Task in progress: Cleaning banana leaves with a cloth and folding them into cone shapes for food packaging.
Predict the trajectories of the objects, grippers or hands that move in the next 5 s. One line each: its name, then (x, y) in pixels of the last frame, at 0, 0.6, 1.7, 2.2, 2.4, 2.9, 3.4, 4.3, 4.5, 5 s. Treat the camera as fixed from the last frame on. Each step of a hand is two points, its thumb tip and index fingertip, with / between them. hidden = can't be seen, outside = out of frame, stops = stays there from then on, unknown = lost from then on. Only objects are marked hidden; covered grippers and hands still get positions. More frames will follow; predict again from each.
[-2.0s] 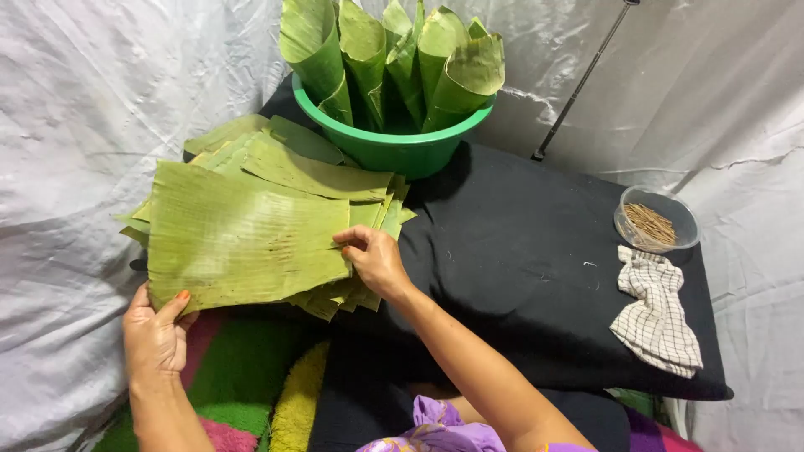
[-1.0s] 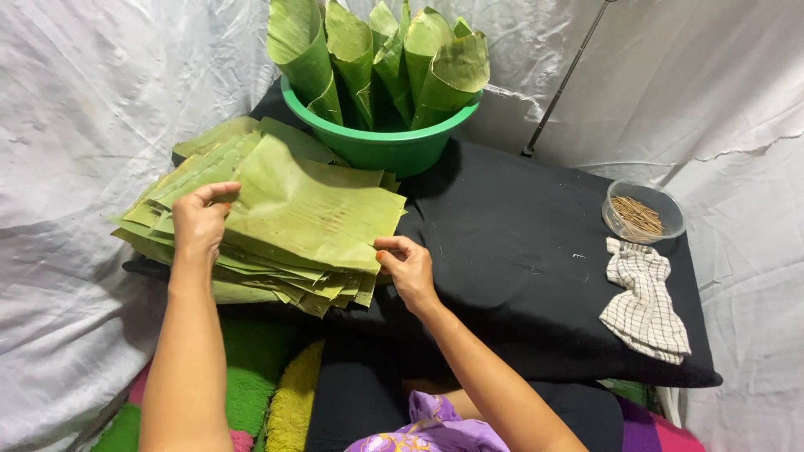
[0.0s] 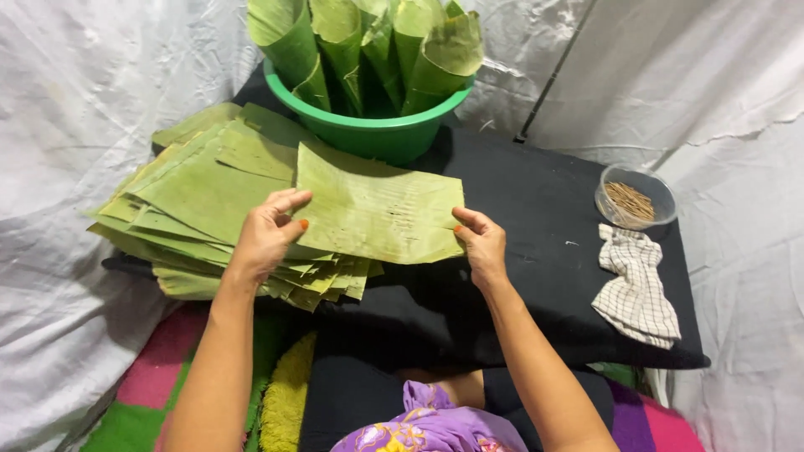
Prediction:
rectangular banana leaf piece: (377, 207) (478, 221) (545, 240) (522, 244) (525, 242) (526, 247) (528, 248) (530, 249) (526, 245) (521, 248)
white checkered cloth: (636, 288) (636, 288) (636, 288) (636, 288) (636, 288) (636, 288) (646, 302) (488, 239) (495, 244) (539, 224)
left hand: (309, 227)/(313, 191) (408, 245)/(418, 206) (473, 252)/(482, 220) (462, 250)/(464, 224) (463, 246)/(466, 220) (460, 249)/(463, 223) (462, 253)/(472, 216) (463, 253)/(467, 224) stops
right hand: (455, 230)/(457, 209) (553, 249)/(561, 225) (616, 276)/(626, 256) (592, 273)/(596, 253) (591, 270)/(593, 256) (596, 274)/(604, 255) (611, 274)/(614, 257) (485, 229)/(481, 203) (488, 239)/(481, 213) (528, 216)/(528, 184)

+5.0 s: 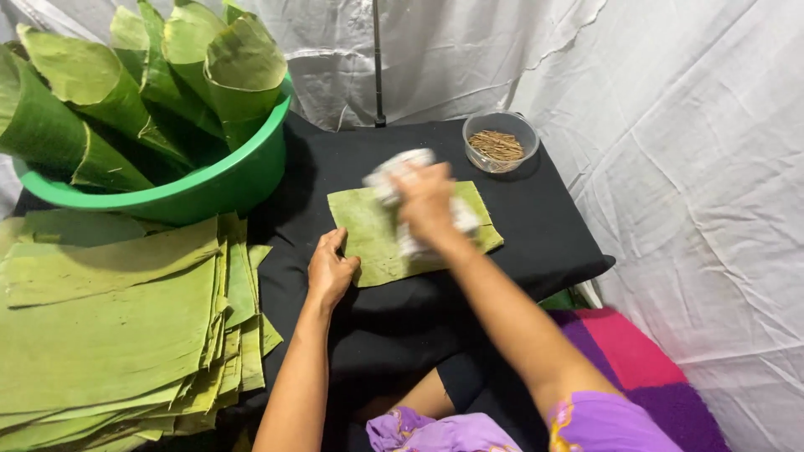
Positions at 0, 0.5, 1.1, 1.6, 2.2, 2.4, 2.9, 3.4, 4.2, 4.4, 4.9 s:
white checkered cloth: (417, 201) (441, 225) (377, 251) (497, 220) (452, 225) (459, 213) (429, 225) (500, 215) (498, 226) (386, 236) (462, 222)
right hand: (402, 199)/(386, 169) (429, 221)/(418, 200) (368, 242)/(346, 223) (475, 207)/(463, 188) (447, 219)/(431, 203) (439, 184)/(438, 176) (419, 220)/(404, 201) (496, 193)/(481, 185) (484, 212)/(471, 201) (379, 224)/(359, 211) (460, 213)/(444, 199)

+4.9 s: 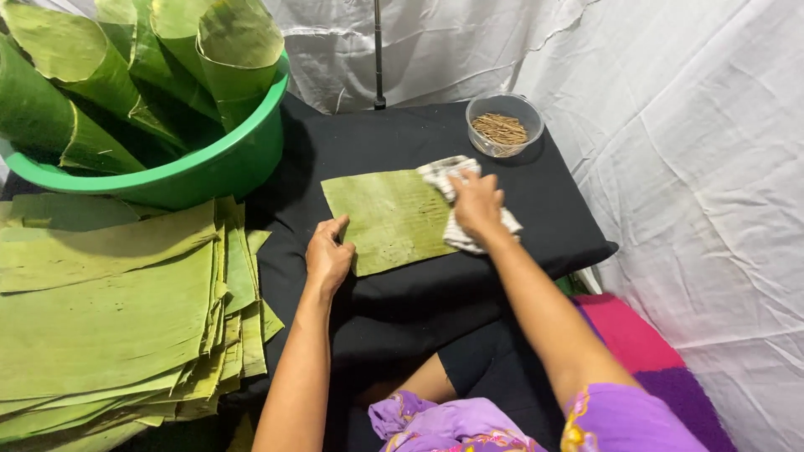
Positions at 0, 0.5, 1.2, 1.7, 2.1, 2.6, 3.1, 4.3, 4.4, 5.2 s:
white checkered cloth: (467, 205) (376, 226) (448, 195) (461, 211) (405, 222) (431, 221) (387, 224) (398, 221) (435, 213) (406, 218)
right hand: (464, 195)/(448, 181) (364, 224)/(345, 199) (451, 182)/(423, 164) (452, 200)/(436, 188) (393, 201)/(372, 193) (421, 214)/(405, 198) (370, 218)/(354, 195) (386, 217)/(367, 193) (421, 206)/(404, 188) (394, 215)/(374, 196)

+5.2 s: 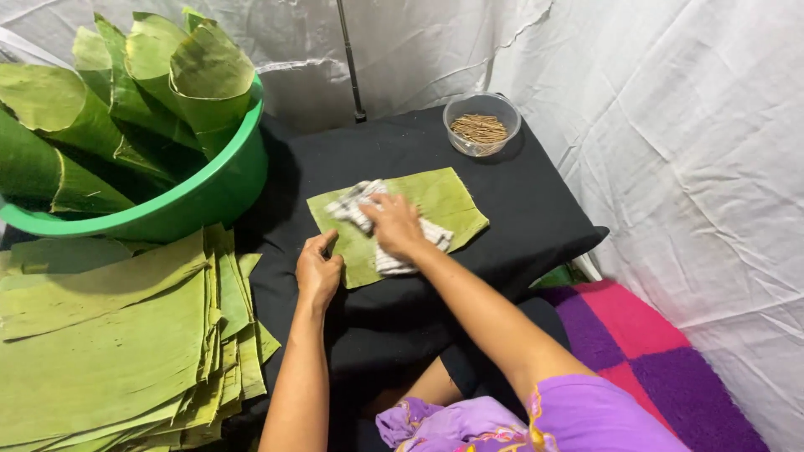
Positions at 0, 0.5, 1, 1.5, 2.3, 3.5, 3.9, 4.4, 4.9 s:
rectangular banana leaf piece: (400, 222) (395, 224) (395, 221) (393, 165) (402, 230) (409, 223) (402, 231) (410, 222) (402, 230)
white checkered cloth: (387, 227) (515, 204) (525, 206) (525, 206) (511, 196) (371, 246) (451, 206) (381, 243) (472, 199)
left hand: (338, 261)/(336, 232) (338, 260)/(335, 232) (338, 247)/(329, 214) (326, 227)/(304, 208) (336, 257)/(326, 229) stops
right hand: (380, 226)/(358, 210) (512, 192)/(497, 182) (374, 267)/(350, 219) (469, 173)/(469, 163) (511, 174)/(494, 163) (363, 238)/(338, 229) (448, 205)/(426, 192) (372, 239)/(348, 234) (464, 190)/(443, 178)

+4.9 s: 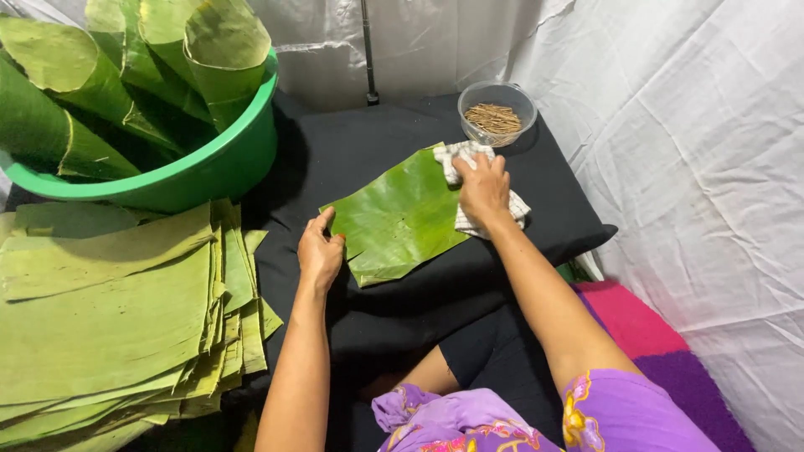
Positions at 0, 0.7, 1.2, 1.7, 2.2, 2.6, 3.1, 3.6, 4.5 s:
white checkered cloth: (480, 188) (458, 199) (382, 234) (477, 194) (397, 204) (474, 186) (389, 232) (483, 197) (452, 174)
right hand: (472, 179)/(452, 165) (451, 197)/(429, 182) (370, 227)/(346, 221) (470, 187)/(451, 177) (393, 202)/(368, 193) (468, 185)/(446, 170) (379, 229)/(348, 219) (479, 190)/(459, 177) (444, 160)/(429, 148)

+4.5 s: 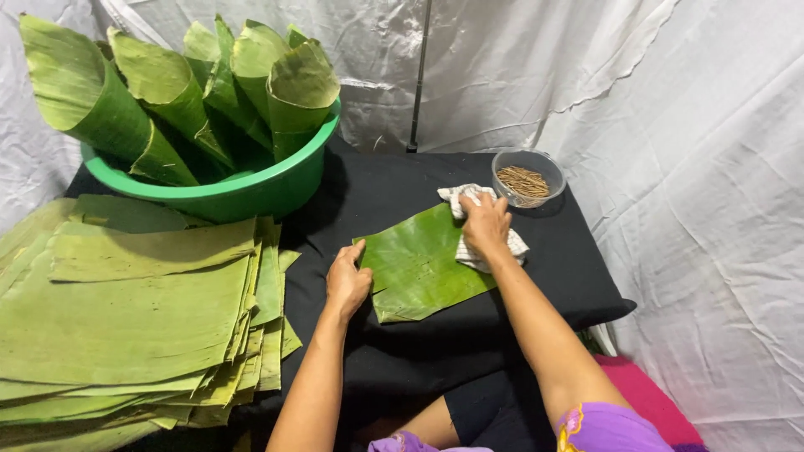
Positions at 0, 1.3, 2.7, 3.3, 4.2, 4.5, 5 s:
rectangular banana leaf piece: (430, 261) (435, 253) (433, 265) (430, 275) (430, 280) (434, 278) (436, 288)
white checkered cloth: (482, 229) (558, 267) stops
left hand: (365, 275)/(365, 242) (371, 258)/(372, 243) (365, 274)/(332, 236) (377, 277)/(375, 246) (384, 278)/(378, 233) (390, 271)/(391, 230) (410, 314)/(413, 235)
right hand: (472, 213)/(459, 200) (482, 229)/(497, 204) (494, 256)/(492, 240) (494, 251)/(463, 242) (438, 260)/(428, 253) (424, 266)/(417, 261) (434, 250)/(417, 258)

